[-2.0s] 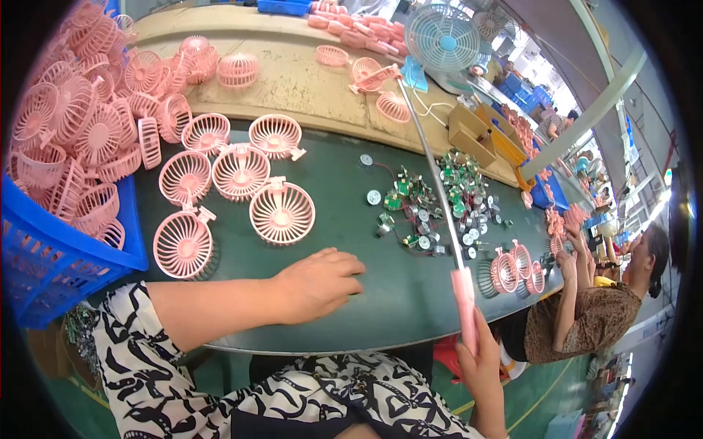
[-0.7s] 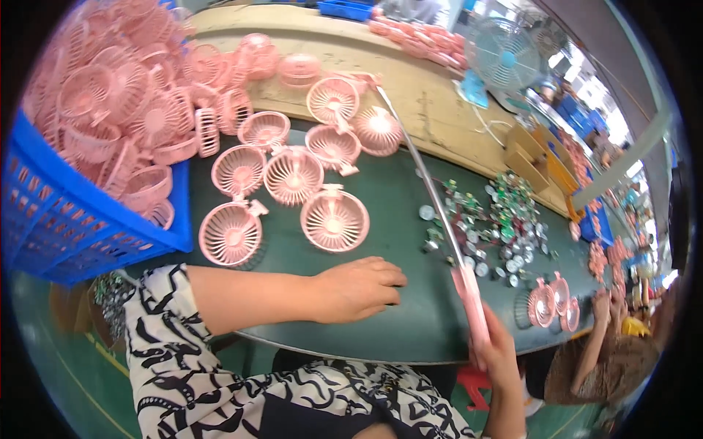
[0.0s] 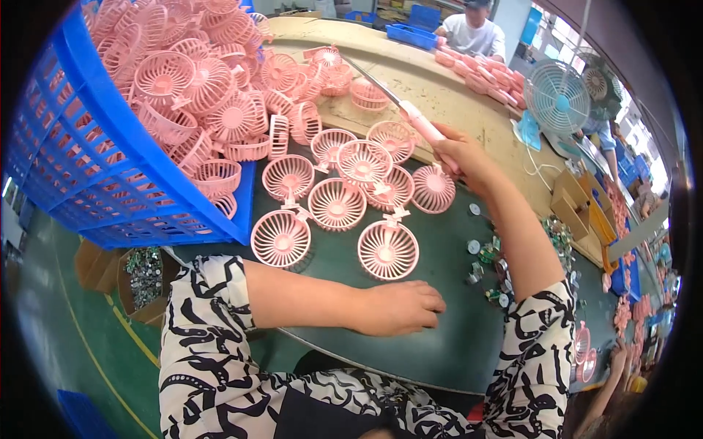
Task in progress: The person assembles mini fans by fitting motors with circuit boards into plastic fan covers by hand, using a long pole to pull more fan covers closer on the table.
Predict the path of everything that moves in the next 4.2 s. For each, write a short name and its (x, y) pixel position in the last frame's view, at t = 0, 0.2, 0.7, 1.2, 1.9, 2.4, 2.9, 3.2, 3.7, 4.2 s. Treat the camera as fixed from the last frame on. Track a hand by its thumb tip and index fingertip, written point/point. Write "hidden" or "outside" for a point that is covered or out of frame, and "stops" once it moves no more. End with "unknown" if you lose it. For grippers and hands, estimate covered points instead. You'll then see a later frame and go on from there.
metal pole with pink handle: (398, 101) (422, 118) (465, 220) (469, 110) (320, 152) (418, 235) (484, 166) (414, 86) (430, 100) (460, 110)
left hand: (414, 330)/(428, 324) (414, 336)/(429, 329) (396, 357)/(426, 349) (395, 373)/(424, 366) (391, 378)/(415, 375) (384, 399)/(405, 398) (386, 401)/(400, 398) (386, 401)/(402, 400) (387, 404)/(403, 401) (382, 403)/(397, 400)
right hand: (432, 146)/(422, 131) (478, 179)/(460, 152) (527, 353)/(530, 315) (513, 313)/(529, 257) (432, 316)/(435, 267) (482, 385)/(495, 357) (513, 318)/(521, 283) (466, 161)/(456, 141) (504, 151)/(491, 138) (519, 177)/(508, 166)

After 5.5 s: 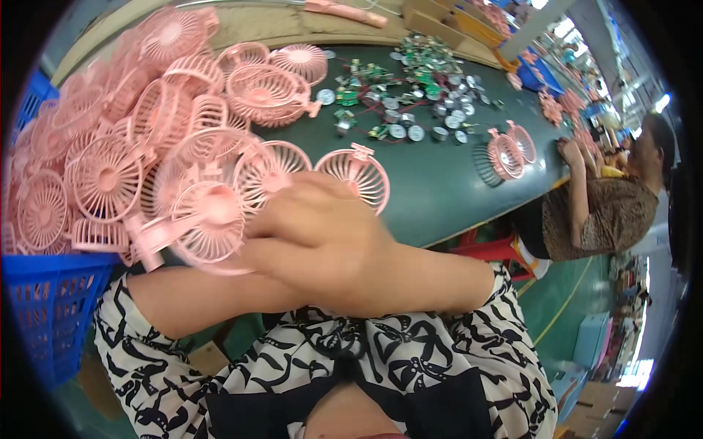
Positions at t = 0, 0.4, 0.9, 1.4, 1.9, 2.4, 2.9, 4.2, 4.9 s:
pink fan cover: (354, 181) (415, 190) (416, 199) (418, 210) (426, 222) (423, 216) (426, 213) (443, 208) (534, 174)
pink fan cover: (272, 176) (272, 176) (272, 176) (272, 176) (272, 176) (272, 176) (272, 176) (272, 176) (348, 186)
small motor with circuit board: hidden hidden hidden (412, 94) (445, 167) (453, 171) (449, 180) (433, 216) hidden
left hand: (328, 279)/(340, 266) (346, 306)/(367, 287) (374, 222)/(391, 188) (372, 238)/(380, 215) (375, 248)/(384, 224) (369, 241)/(379, 221) (372, 243)/(379, 222) (386, 244)/(408, 214) (383, 244)/(398, 204)
right hand: (275, 280)/(259, 265) (409, 232)/(411, 219) (485, 157)/(487, 138) (417, 112)/(408, 99) (443, 172)/(448, 169) (453, 189)/(457, 162) (448, 195)/(450, 175) (445, 247)/(436, 216) (408, 148)/(402, 127)

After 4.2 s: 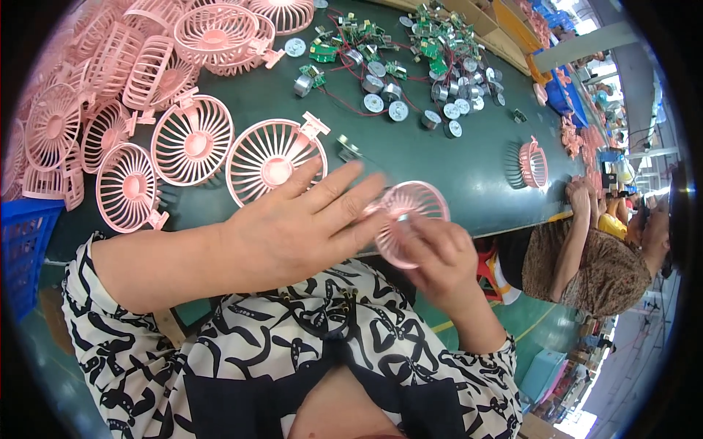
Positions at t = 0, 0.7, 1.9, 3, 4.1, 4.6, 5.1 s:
pink fan cover: (412, 219) (540, 216) (540, 216) hidden hidden hidden hidden
pink fan cover: (276, 165) (289, 166) (363, 220) (392, 219) (519, 207) stops
pink fan cover: (192, 139) (192, 139) (192, 139) (192, 139) (289, 185) (307, 226) (344, 221)
small motor with circuit board: (398, 111) (396, 108) (401, 206) (385, 215) hidden hidden hidden
small motor with circuit board: (431, 120) (431, 120) (431, 120) (431, 120) (426, 109) (428, 183) (442, 195)
left hand: (330, 243)/(365, 215) (328, 241)/(354, 199) (320, 218)/(345, 183) (329, 220)/(346, 176) (285, 240)/(315, 162) (290, 254)/(304, 186) (288, 236)/(309, 202)
right hand: (408, 257)/(405, 223) (396, 132)/(394, 106) (391, 220)/(403, 196) (382, 256)/(382, 221) (413, 127)/(422, 106) (424, 188)/(432, 176) (436, 198)/(445, 187)

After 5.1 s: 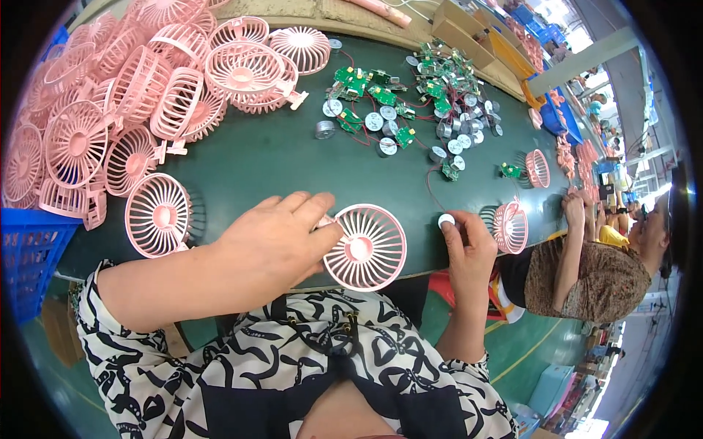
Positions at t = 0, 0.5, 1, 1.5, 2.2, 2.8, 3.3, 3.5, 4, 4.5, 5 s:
pink fan cover: (365, 247) (367, 241) (361, 244) (372, 246) (489, 221) (547, 172) stops
pink fan cover: (158, 215) (158, 215) (158, 215) (158, 215) (167, 196) (344, 222) (366, 257) (372, 265) (356, 277) (355, 249) (350, 249)
small motor with circuit board: (446, 222) (394, 242) (364, 244) (362, 243) hidden hidden hidden hidden hidden hidden hidden
small motor with circuit board: hidden hidden hidden hidden hidden (392, 145) (421, 197) (405, 202) (380, 216) (394, 223) (378, 230)
left hand: (308, 263)/(329, 232) (307, 255)/(328, 239) (310, 264)/(325, 246) (306, 264)/(325, 245) (208, 252)/(209, 223) (316, 274)/(349, 252) (311, 265)/(332, 248) (315, 271)/(338, 254) (293, 275)/(321, 263) (288, 256)/(313, 245) (289, 256)/(307, 246)
right hand: (440, 225)/(448, 215) (390, 253)/(397, 231) (366, 254)/(370, 240) (363, 294)/(357, 251) (458, 231)/(474, 205) (391, 131)/(394, 125) (453, 180)/(455, 176) (415, 172)/(418, 161) (366, 217)/(380, 204) (382, 236)/(397, 216) (344, 264)/(344, 247)

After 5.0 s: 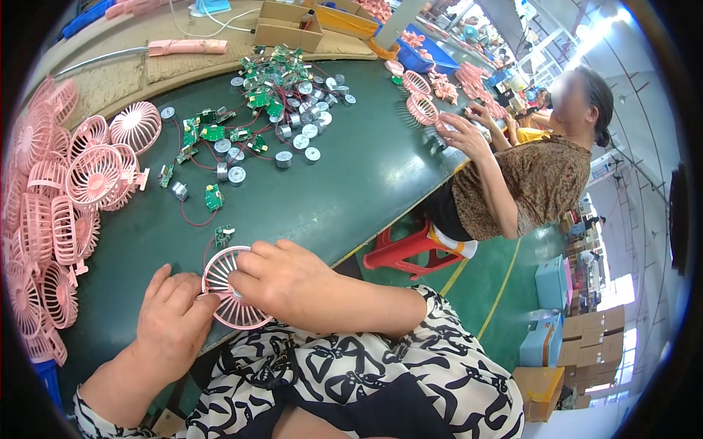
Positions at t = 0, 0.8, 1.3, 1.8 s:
pink fan cover: (236, 288) (237, 281) (352, 185) (390, 186)
pink fan cover: (93, 175) (93, 175) (94, 172) (194, 238)
small motor with circuit board: (262, 255) (247, 277) hidden hidden
left hand: (204, 314)/(210, 300) (210, 310)/(213, 293) (108, 213)/(102, 179) (174, 282)/(176, 273)
right hand: (250, 299)/(240, 285) (277, 307)/(244, 285) (348, 220)/(347, 194) (252, 226)/(226, 205)

